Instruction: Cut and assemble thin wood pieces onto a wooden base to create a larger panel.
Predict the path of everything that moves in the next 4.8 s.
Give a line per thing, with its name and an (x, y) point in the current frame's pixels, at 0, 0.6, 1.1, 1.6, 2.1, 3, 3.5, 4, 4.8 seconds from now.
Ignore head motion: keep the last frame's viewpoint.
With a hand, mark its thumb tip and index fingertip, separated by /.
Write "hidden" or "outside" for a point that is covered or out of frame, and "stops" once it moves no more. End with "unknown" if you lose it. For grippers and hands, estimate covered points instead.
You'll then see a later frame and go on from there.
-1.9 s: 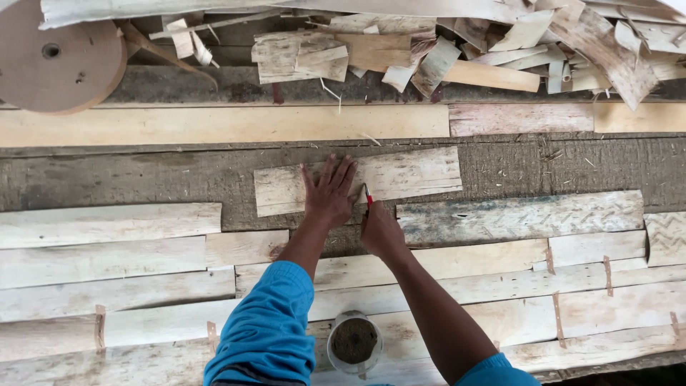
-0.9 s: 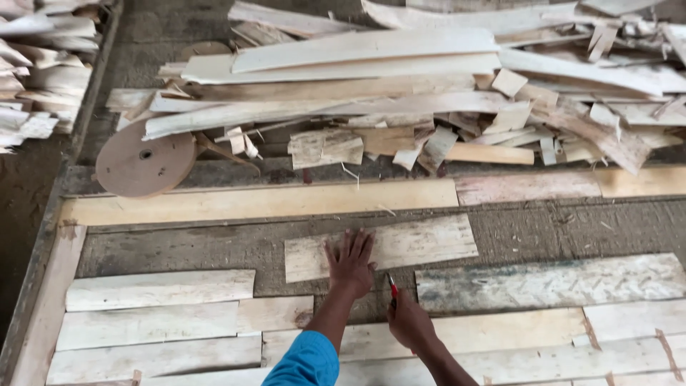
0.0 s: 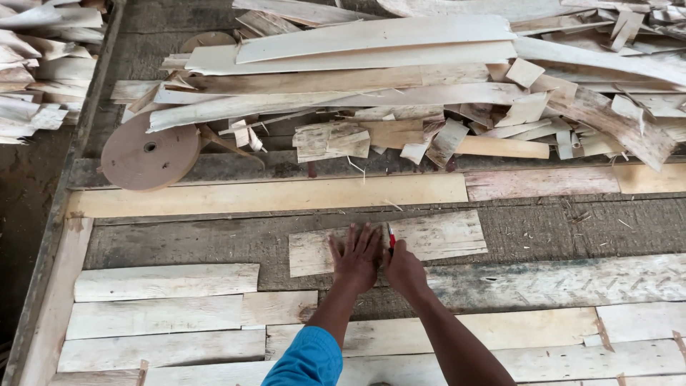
red utility knife: (392, 240) (391, 238) (391, 236) (393, 247) (396, 272) (398, 253) (392, 237) stops
right hand: (387, 251)/(394, 253) (385, 249)/(392, 250) (384, 247)/(392, 248) (388, 262)/(398, 257) (390, 286)/(396, 285) (393, 265)/(398, 268) (387, 248)/(394, 249) (388, 247)/(395, 248) (386, 253)/(395, 249)

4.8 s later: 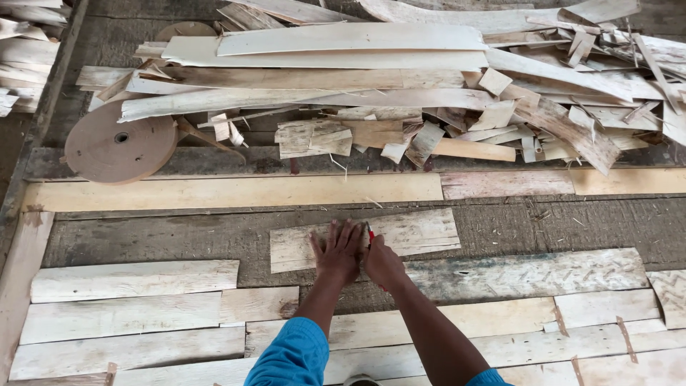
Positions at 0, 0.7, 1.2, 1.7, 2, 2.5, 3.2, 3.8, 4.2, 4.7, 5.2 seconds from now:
red utility knife: (371, 235) (373, 251) (375, 255) (375, 267) (374, 276) (376, 274) (379, 288) (454, 240) (465, 233) (490, 223) (447, 243)
short pale veneer piece with split edge: (413, 233) (413, 233) (413, 233) (413, 233) (413, 233) (413, 233) (413, 233) (411, 236) (412, 233) (429, 222) (448, 181)
left hand: (362, 253)/(359, 226) (359, 254)/(360, 227) (360, 256)/(358, 228) (361, 255)/(358, 227) (360, 255)/(359, 227) (360, 255)/(358, 228) (359, 256)/(358, 230) (361, 259)/(363, 234) (362, 257)/(363, 233) (361, 256)/(363, 233) (292, 240)/(287, 226)
right hand: (367, 249)/(375, 246) (367, 264)/(379, 253) (372, 276)/(375, 276) (371, 279)/(374, 282) (371, 286)/(376, 283) (371, 289)/(376, 288) (374, 305)/(378, 306) (441, 250)/(450, 246) (451, 236)/(458, 238) (470, 222)/(480, 220) (429, 237)/(438, 239)

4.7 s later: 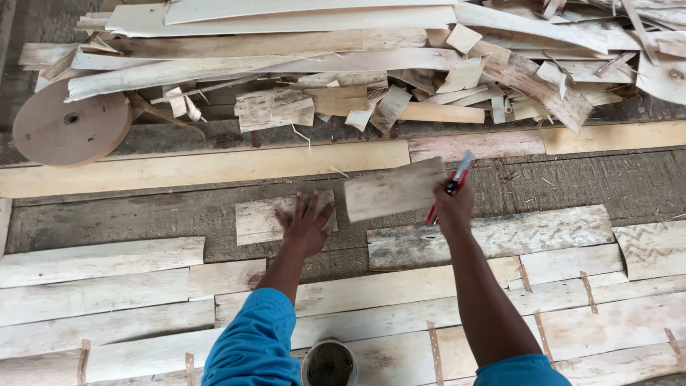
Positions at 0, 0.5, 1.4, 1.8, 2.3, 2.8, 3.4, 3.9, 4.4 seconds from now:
red utility knife: (452, 187) (413, 210) (384, 230) (387, 246) (387, 249) (384, 251) (393, 248) (386, 252) (389, 241)
short pale wood veneer piece: (283, 219) (291, 216) (313, 239) (318, 255) (318, 257) stops
short pale veneer piece with split edge: (396, 190) (415, 146) stops
left hand: (329, 227)/(331, 204) (258, 215)/(253, 201) (244, 235)/(257, 240) (250, 250)/(263, 252) (247, 252)/(262, 257) (246, 254)/(260, 260) (254, 254)/(264, 261) (248, 253)/(261, 260) (340, 272)/(335, 245)
right hand: (433, 187)/(443, 185) (395, 204)/(405, 206) (368, 235)/(375, 232) (372, 253)/(379, 250) (372, 256)/(379, 252) (371, 259)/(378, 254) (377, 255)/(384, 251) (373, 258)/(380, 254) (384, 249)/(386, 238)

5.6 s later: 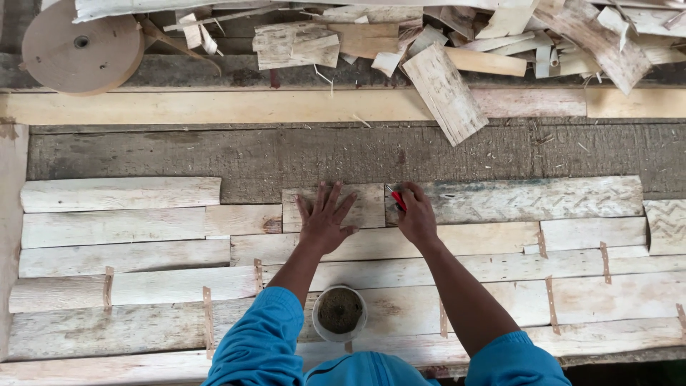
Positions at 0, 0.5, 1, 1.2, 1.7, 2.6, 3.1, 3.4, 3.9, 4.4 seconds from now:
red utility knife: (399, 200) (399, 199) (399, 198) (398, 197) (403, 197) (444, 226) (490, 151) (491, 115) (488, 114) (442, 178)
short pale veneer piece with split edge: (446, 95) (446, 95) (446, 95) (446, 95) (446, 95) (446, 95) (446, 95) (443, 95) (446, 89) (391, 126)
left hand: (358, 225)/(355, 193) (358, 226)/(355, 192) (358, 225)/(354, 193) (358, 225)/(354, 192) (359, 226)/(352, 192) (369, 222)/(364, 205) (414, 177)/(404, 162) (431, 159)/(420, 145) (430, 155)/(419, 141) (426, 169)/(401, 153)
right hand: (397, 206)/(398, 194) (398, 205)/(398, 193) (396, 205)/(399, 192) (396, 207)/(399, 192) (399, 206)/(400, 192) (430, 230)/(435, 219) (474, 154)/(480, 146) (471, 118)/(488, 110) (472, 116)/(477, 114) (422, 171)/(428, 170)

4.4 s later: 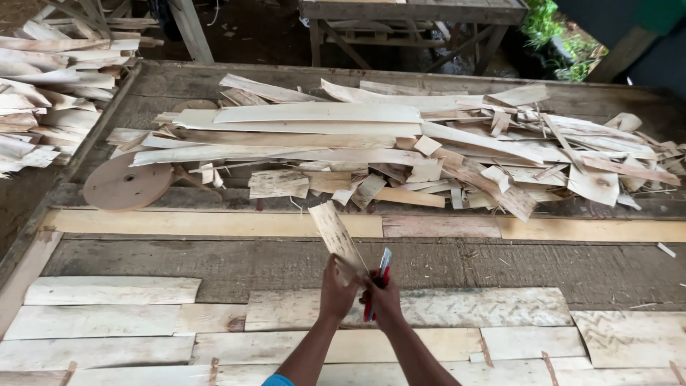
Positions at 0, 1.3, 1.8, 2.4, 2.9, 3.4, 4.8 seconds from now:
red utility knife: (378, 281) (227, 340) (207, 337) (187, 336) (228, 324) (282, 285) (296, 277)
short pale veneer piece with split edge: (339, 240) (224, 283) (201, 288) (167, 302) (193, 301) (238, 267) (255, 265)
left hand: (362, 272)/(344, 259) (185, 327)/(184, 333) (148, 311)/(145, 321) (120, 304)/(110, 315) (146, 299)/(152, 304) (186, 272)/(186, 255) (202, 269)/(208, 257)
right hand: (362, 275)/(367, 275) (209, 334)/(219, 333) (193, 324)/(205, 323) (179, 321)/(189, 321) (216, 309)/(231, 304) (267, 280)/(276, 278) (280, 281)/(293, 280)

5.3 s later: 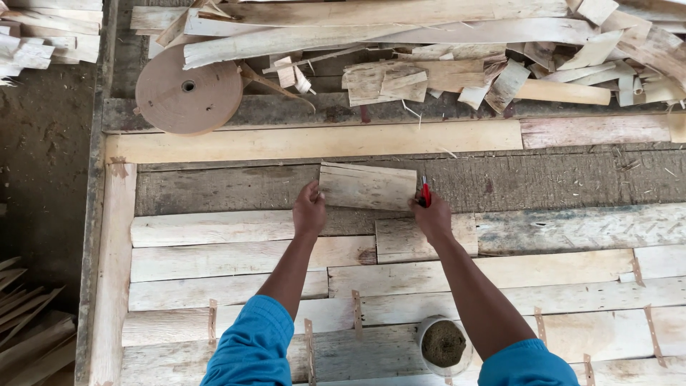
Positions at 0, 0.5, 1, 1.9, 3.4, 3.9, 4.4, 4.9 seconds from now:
red utility knife: (426, 195) (428, 210) (408, 213) (393, 207) (437, 209) (429, 219) (427, 220) (423, 219)
short pale veneer piece with split edge: (368, 187) (378, 174) (369, 163) (351, 179) (376, 191) (368, 208) (367, 213) (364, 214)
left hand: (321, 195)/(316, 181) (323, 192)/(321, 185) (345, 200)/(337, 193) (336, 203)/(332, 197) (326, 204)/(325, 184) (317, 217)/(318, 199) (312, 222)/(317, 206) (323, 233)/(319, 213)
right hand: (407, 204)/(414, 201) (410, 208)/(417, 208) (387, 213)/(394, 208) (375, 207)/(379, 204) (420, 205)/(428, 200) (412, 224)/(417, 220) (410, 229)/(416, 226) (407, 229)/(415, 225)

